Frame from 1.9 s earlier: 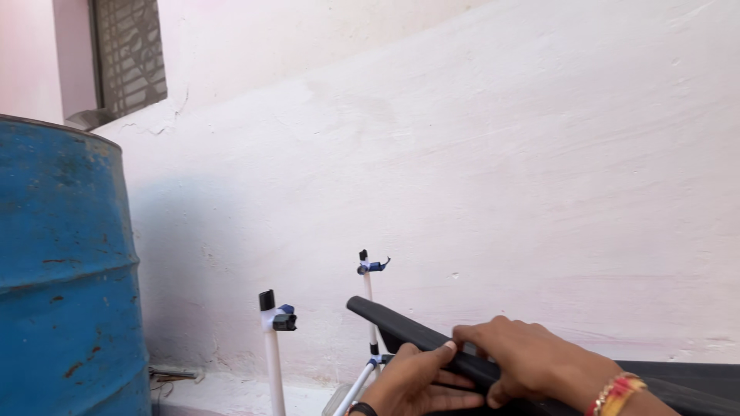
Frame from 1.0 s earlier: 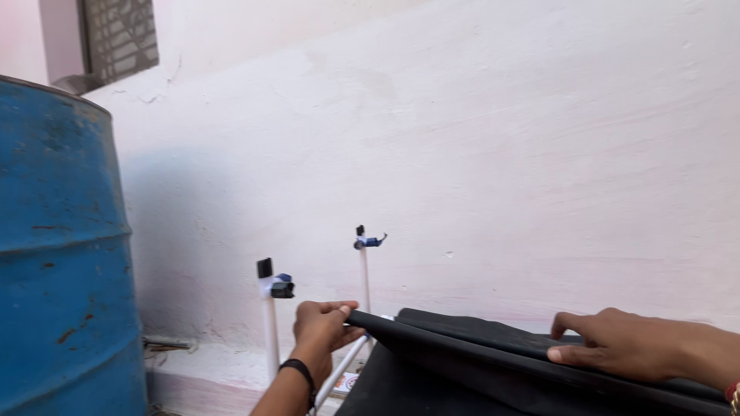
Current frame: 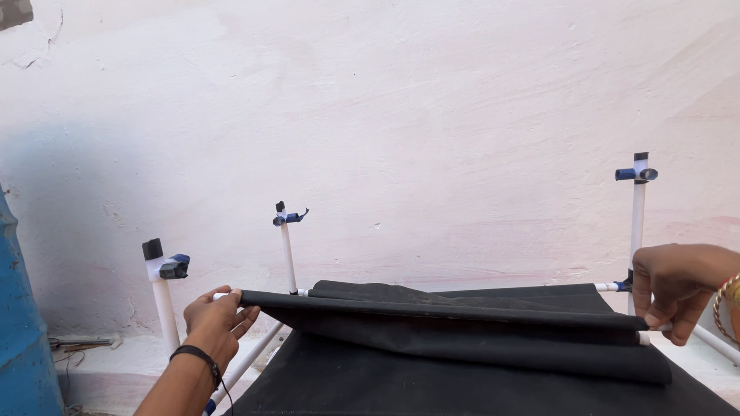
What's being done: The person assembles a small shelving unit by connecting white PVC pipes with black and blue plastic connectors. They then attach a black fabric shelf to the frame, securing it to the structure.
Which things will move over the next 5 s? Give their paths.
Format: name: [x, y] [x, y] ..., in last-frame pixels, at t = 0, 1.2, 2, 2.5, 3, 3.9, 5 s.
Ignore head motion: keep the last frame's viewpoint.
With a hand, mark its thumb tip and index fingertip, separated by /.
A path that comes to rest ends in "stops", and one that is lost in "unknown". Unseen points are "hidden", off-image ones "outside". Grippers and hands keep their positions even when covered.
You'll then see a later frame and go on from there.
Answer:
black fabric shelf with white pipes: [451, 324] [396, 262] [380, 273] [389, 271] [383, 279] [363, 291] [372, 334]
left hand: [239, 295]/[236, 292] [281, 250]/[266, 236] [208, 278]/[207, 249] [215, 275]/[210, 250] [216, 274]/[211, 247] [226, 290]/[222, 259] [222, 275]/[215, 246]
right hand: [654, 323]/[652, 311] [310, 232]/[261, 203] [301, 268]/[247, 258] [300, 273]/[251, 263] [308, 273]/[268, 264] [285, 270]/[275, 278] [264, 263]/[288, 277]

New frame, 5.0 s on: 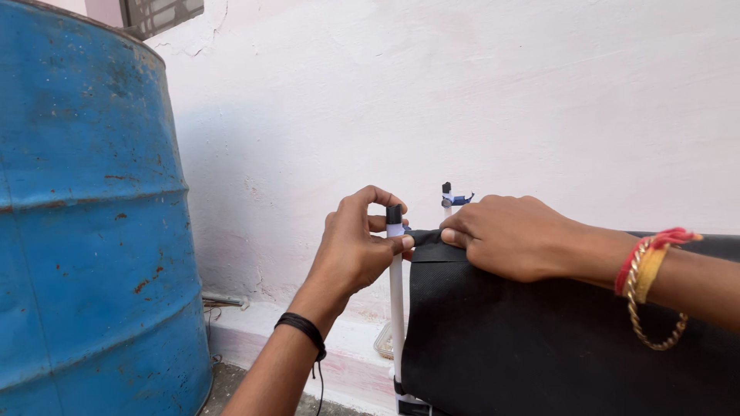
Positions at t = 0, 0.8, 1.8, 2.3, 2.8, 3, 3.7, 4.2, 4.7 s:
black fabric shelf with white pipes: [567, 329] [621, 333] outside outside outside outside outside outside outside
left hand: [409, 244]/[400, 216] outside outside outside outside outside outside outside outside
right hand: [454, 238]/[469, 256] outside outside outside outside outside outside outside outside

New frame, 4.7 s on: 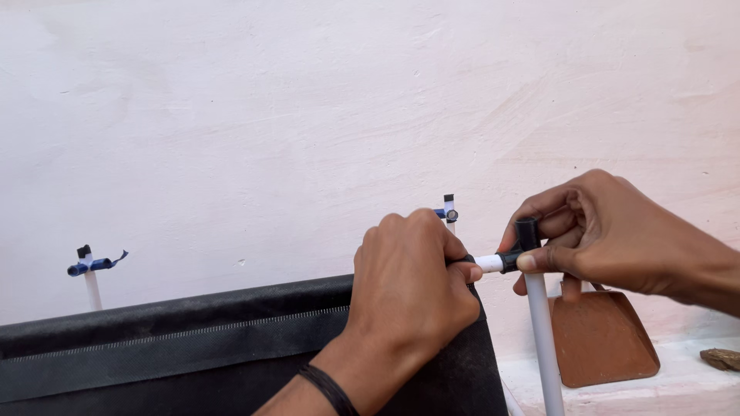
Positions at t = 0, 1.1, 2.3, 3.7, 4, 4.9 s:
black fabric shelf with white pipes: [243, 352] [291, 407] [306, 279] [367, 303] [368, 301] [384, 291]
left hand: [475, 270]/[462, 273] [474, 260]/[435, 279] [416, 207]/[418, 213] [440, 226]/[431, 205] [449, 201]/[449, 180] [445, 223]/[433, 229]
right hand: [518, 261]/[518, 242] outside [452, 215]/[452, 212] [445, 213]/[440, 218] [458, 211]/[455, 213] [452, 207]/[448, 210]

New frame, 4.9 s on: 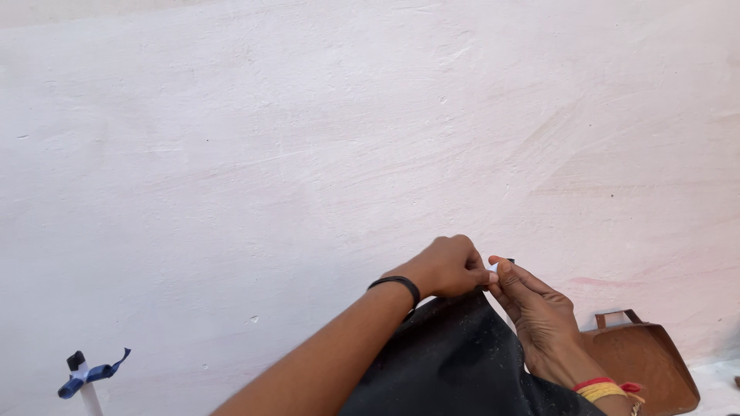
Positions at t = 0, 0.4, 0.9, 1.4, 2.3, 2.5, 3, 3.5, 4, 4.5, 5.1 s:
black fabric shelf with white pipes: [434, 370] [381, 372] [371, 393] [369, 391] [353, 317] [363, 325] [339, 331] [318, 329] [327, 340] [327, 336] [320, 364]
left hand: [494, 282]/[477, 285] [464, 262]/[464, 266] [464, 248]/[462, 264] [483, 258]/[483, 276] [481, 265]/[473, 266] [488, 287]/[480, 283] [485, 288]/[479, 280] [489, 294]/[482, 284] [496, 296]/[483, 283] [476, 299]/[471, 289] [476, 310]/[464, 297]
right hand: [503, 267]/[493, 265] [514, 301]/[494, 301] outside [670, 380]/outside [507, 268]/[489, 250] [509, 280]/[501, 266] [505, 282]/[496, 273] [500, 289]/[495, 281] [501, 294]/[501, 286] [500, 291]/[506, 285] [501, 286]/[505, 277]

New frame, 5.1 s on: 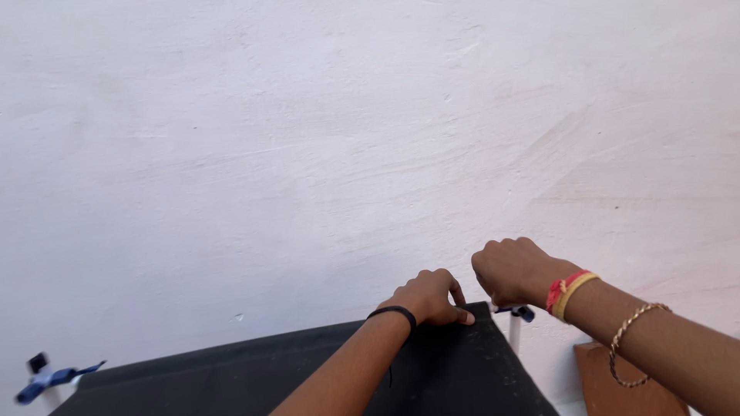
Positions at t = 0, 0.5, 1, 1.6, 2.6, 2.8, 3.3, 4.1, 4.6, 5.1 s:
black fabric shelf with white pipes: [301, 376] [345, 363] [268, 368] [261, 371] [268, 357] [271, 353] [259, 353] [251, 365] [250, 368] [252, 385]
left hand: [471, 327]/[459, 310] [254, 356]/[237, 347] [143, 332]/[143, 313] [101, 370]/[115, 354] [91, 360]/[95, 349] [93, 358]/[92, 353] [88, 353]/[87, 347] [96, 352]/[93, 347] [96, 346]/[91, 342] [89, 356]/[89, 349]
right hand: [501, 305]/[505, 294] [275, 336]/[286, 327] [133, 364]/[166, 348] [172, 356]/[183, 351] [134, 365]/[135, 361] [138, 363]/[136, 359] [135, 355]/[138, 354] [117, 339]/[142, 350] [148, 339]/[177, 355] [150, 345]/[173, 362]

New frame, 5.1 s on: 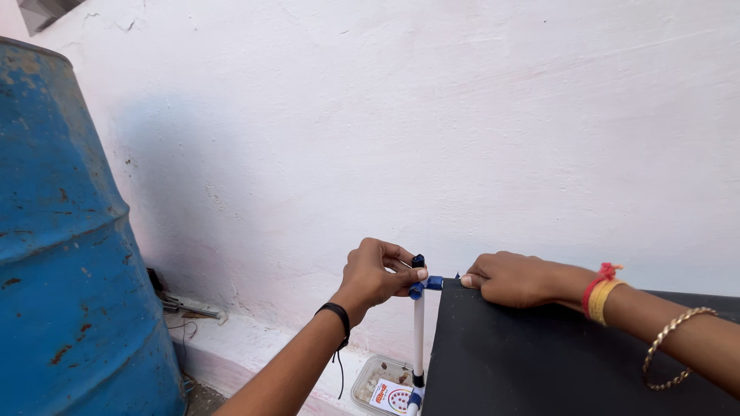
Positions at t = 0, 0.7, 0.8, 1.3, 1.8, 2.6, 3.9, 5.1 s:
black fabric shelf with white pipes: [578, 356] outside outside outside outside [707, 399] outside outside
left hand: [424, 278]/[418, 271] [313, 342]/[368, 379] [315, 347]/[378, 380] [348, 330]/[398, 376] outside outside outside outside
right hand: [463, 280]/[477, 302] outside outside outside outside unknown

